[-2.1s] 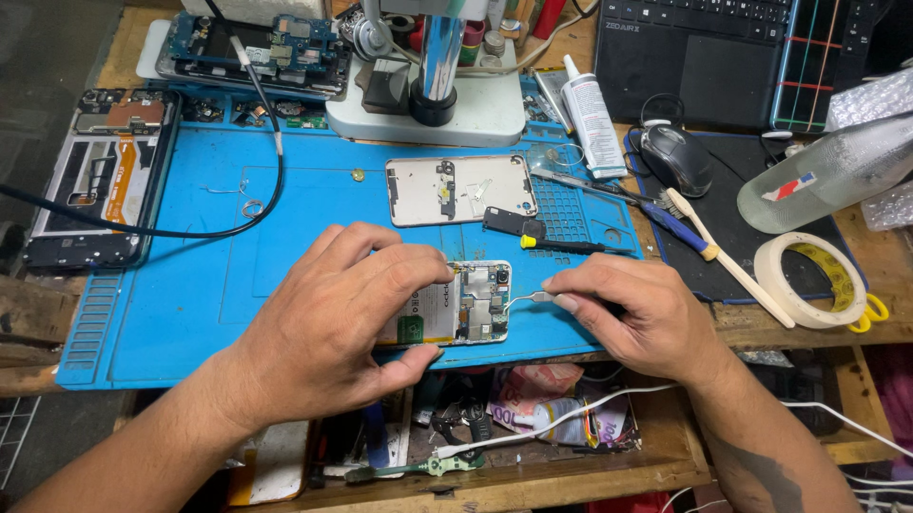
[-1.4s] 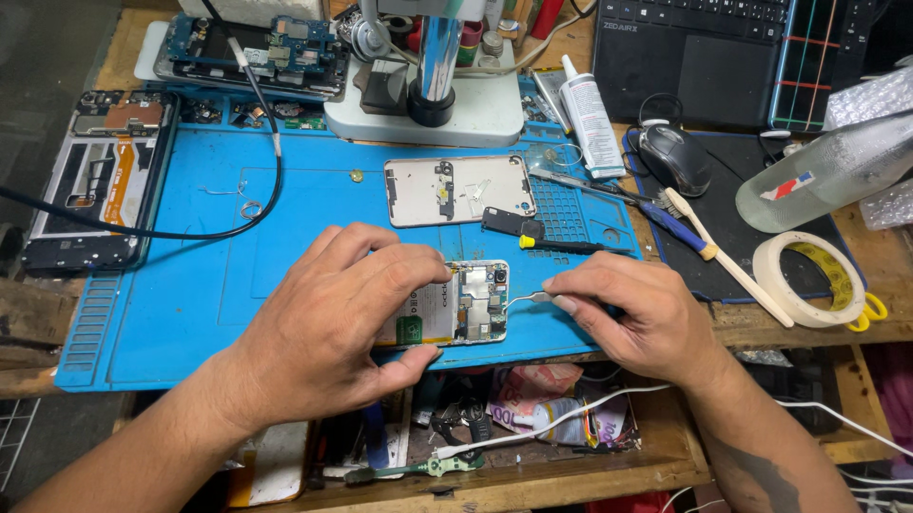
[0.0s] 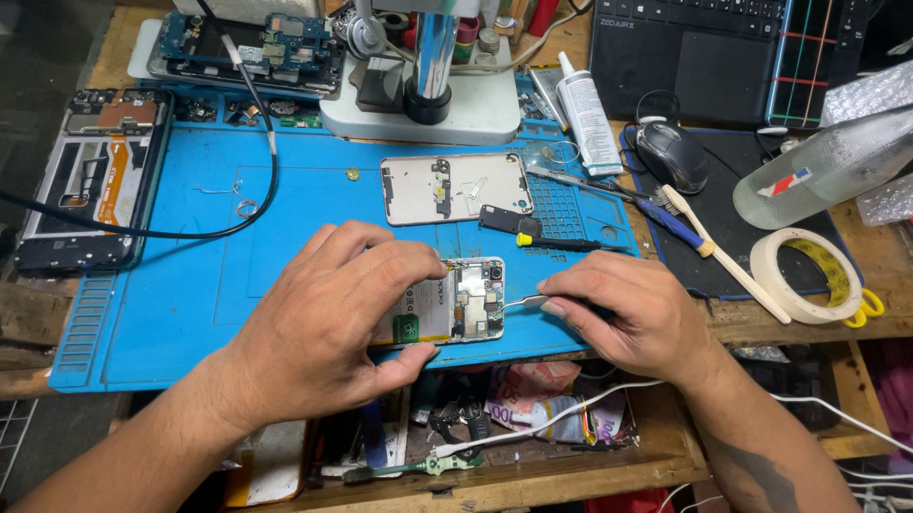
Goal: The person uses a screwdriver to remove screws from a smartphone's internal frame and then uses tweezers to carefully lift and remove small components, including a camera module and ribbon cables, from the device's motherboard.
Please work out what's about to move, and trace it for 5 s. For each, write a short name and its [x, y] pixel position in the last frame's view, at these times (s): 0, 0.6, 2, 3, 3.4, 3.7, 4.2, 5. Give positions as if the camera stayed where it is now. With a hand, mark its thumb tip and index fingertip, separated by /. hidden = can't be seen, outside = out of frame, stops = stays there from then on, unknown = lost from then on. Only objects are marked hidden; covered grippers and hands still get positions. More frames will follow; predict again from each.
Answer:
opened white smartphone with exposed battery: [428, 304] [428, 305] [421, 297] [422, 297] [420, 297] [418, 297] [418, 297] [412, 292]
curved metal tweezers: [542, 299] [542, 303] [539, 306] [542, 302] [536, 311] [530, 305] [541, 308] [564, 293]
small camera module: [495, 272] [494, 274] [473, 265] stops
left hand: [423, 352]/[435, 270] [423, 354]/[435, 272] [429, 362]/[465, 294] [428, 361]/[475, 290] [425, 363]/[461, 296] [423, 361]/[475, 297] [424, 362]/[474, 290] [448, 386]/[478, 303]
right hand: [550, 308]/[548, 287] [551, 313]/[550, 289] [543, 318]/[555, 297] [550, 312]/[557, 293] [545, 327]/[549, 306] [544, 318]/[542, 298] [550, 315]/[553, 299] [563, 296]/[578, 282]

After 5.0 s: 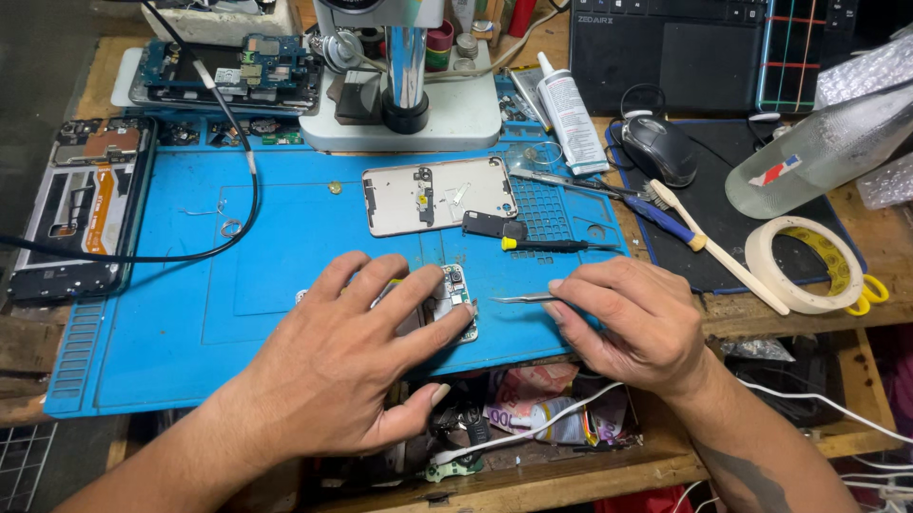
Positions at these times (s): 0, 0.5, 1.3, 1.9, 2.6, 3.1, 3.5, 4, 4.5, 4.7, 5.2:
curved metal tweezers: [548, 298] [550, 296] [545, 299] [553, 288] [538, 285] [533, 284] stops
small camera module: [455, 275] [458, 276] [458, 276] [476, 262] stops
left hand: [434, 397]/[460, 312] [458, 392]/[469, 313] [397, 359]/[396, 247] [412, 351]/[401, 265] [411, 353]/[400, 270] stops
right hand: [547, 301]/[560, 286] [548, 300]/[560, 285] [550, 299]/[560, 287] [557, 292]/[569, 276] [543, 292]/[550, 277] [540, 294]/[548, 276] [543, 300]/[545, 281] stops

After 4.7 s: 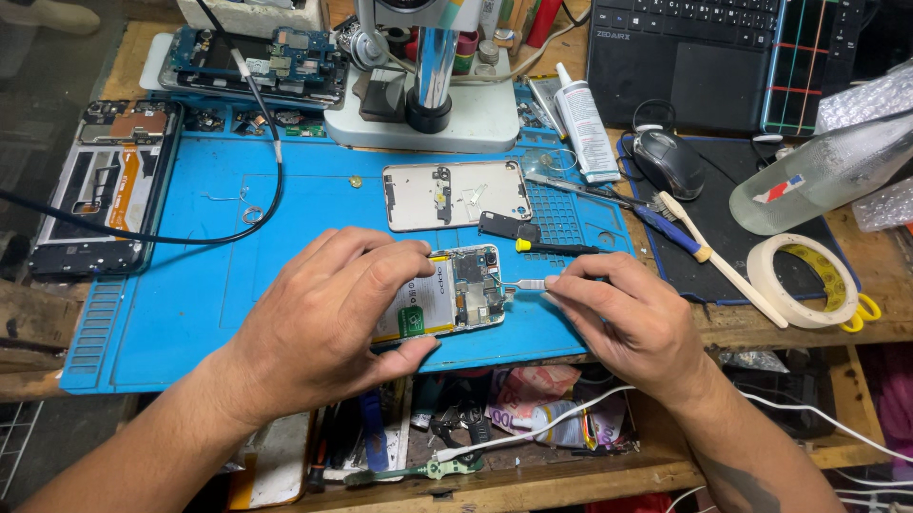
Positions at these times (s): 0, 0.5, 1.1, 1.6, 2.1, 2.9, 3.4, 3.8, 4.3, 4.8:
opened white smartphone with exposed battery: [425, 298] [426, 298] [427, 299] [428, 298] [428, 301] [414, 305] stops
curved metal tweezers: [542, 285] [544, 285] [555, 287] [563, 272] [559, 272] [573, 264] [570, 269] [560, 268] [567, 265] [556, 262]
right hand: [554, 298]/[555, 280] [560, 300]/[555, 282] [561, 295]/[572, 277] [570, 284]/[576, 263] [573, 287]/[568, 261] [569, 274]/[580, 255] [568, 277]/[582, 261] [555, 276]/[564, 259] [560, 273]/[574, 256] [549, 271]/[561, 253]

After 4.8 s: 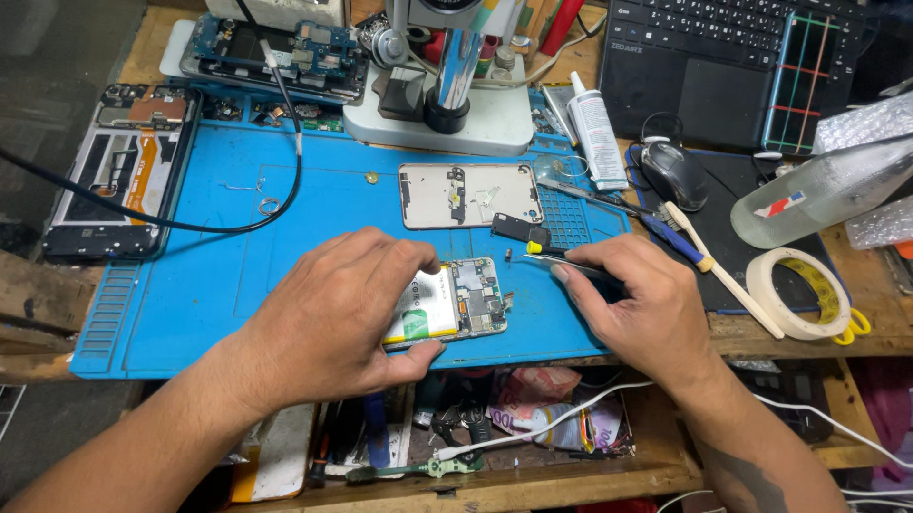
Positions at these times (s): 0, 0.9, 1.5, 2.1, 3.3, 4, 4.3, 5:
curved metal tweezers: [569, 264] [542, 234] [543, 190] [558, 270] [536, 264] [531, 262] [528, 264] [536, 265]
small camera module: [509, 255] [497, 229] [488, 186] stops
left hand: [433, 349]/[427, 262] [430, 352]/[422, 270] [430, 354]/[421, 271] [430, 351]/[443, 252] [431, 358]/[448, 274] stops
right hand: [562, 272]/[575, 255] [513, 251]/[515, 230] [526, 202]/[532, 173] [559, 279]/[565, 259] [544, 266]/[552, 254] [536, 269]/[542, 254] [536, 272]/[537, 256] [532, 279]/[531, 257]

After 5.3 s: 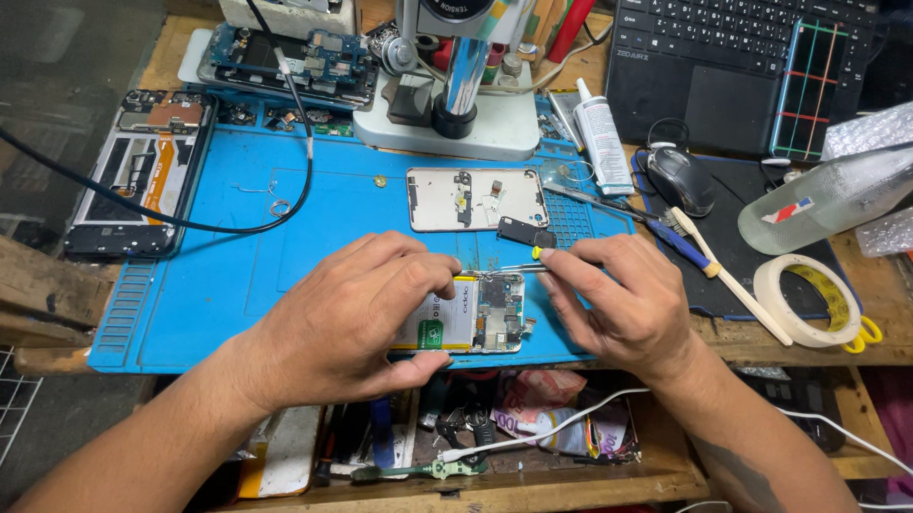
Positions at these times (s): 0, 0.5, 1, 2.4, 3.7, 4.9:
opened white smartphone with exposed battery: [444, 312] [442, 327] [450, 333] [455, 339] [459, 345] [459, 345]
curved metal tweezers: [545, 266] [551, 249] [610, 252] [600, 327] [590, 314] [585, 327]
left hand: [440, 362]/[454, 280] [461, 373]/[462, 296] [445, 415]/[463, 335] [453, 391]/[455, 307] [476, 385]/[453, 319] [474, 382]/[448, 323]
right hand: [546, 275]/[549, 253] [561, 265]/[560, 240] [626, 251]/[604, 218] [560, 315]/[550, 296] [536, 321]/[533, 304] [529, 329]/[534, 307]

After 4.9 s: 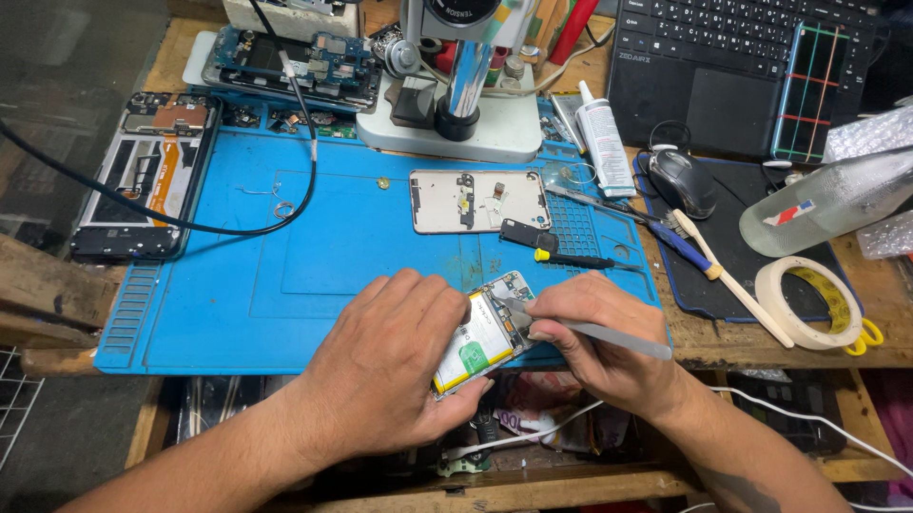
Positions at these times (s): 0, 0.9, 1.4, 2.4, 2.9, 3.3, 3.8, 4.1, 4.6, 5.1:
opened white smartphone with exposed battery: [465, 346] [464, 347] [467, 340] [462, 339] [463, 339] [463, 340] [464, 340] [462, 339] [460, 338] [444, 316]
curved metal tweezers: [589, 329] [593, 318] [635, 303] [572, 291] [571, 290] [569, 290] [563, 288] [561, 284] [565, 275] [578, 270]
left hand: [479, 383]/[454, 324] [477, 385]/[452, 326] [468, 386]/[453, 319] [443, 385]/[456, 320] [443, 385]/[457, 323] [443, 385]/[456, 324] [443, 385]/[456, 324] [442, 383]/[456, 323] [444, 385]/[459, 312] [441, 361]/[444, 288]
right hand: [534, 331]/[539, 309] [540, 318]/[547, 303] [576, 305]/[571, 291] [590, 300]/[586, 278] [582, 300]/[582, 278] [582, 302]/[579, 280] [578, 299]/[573, 276] [575, 290]/[573, 274] [571, 280]/[571, 262] [572, 275]/[578, 251]

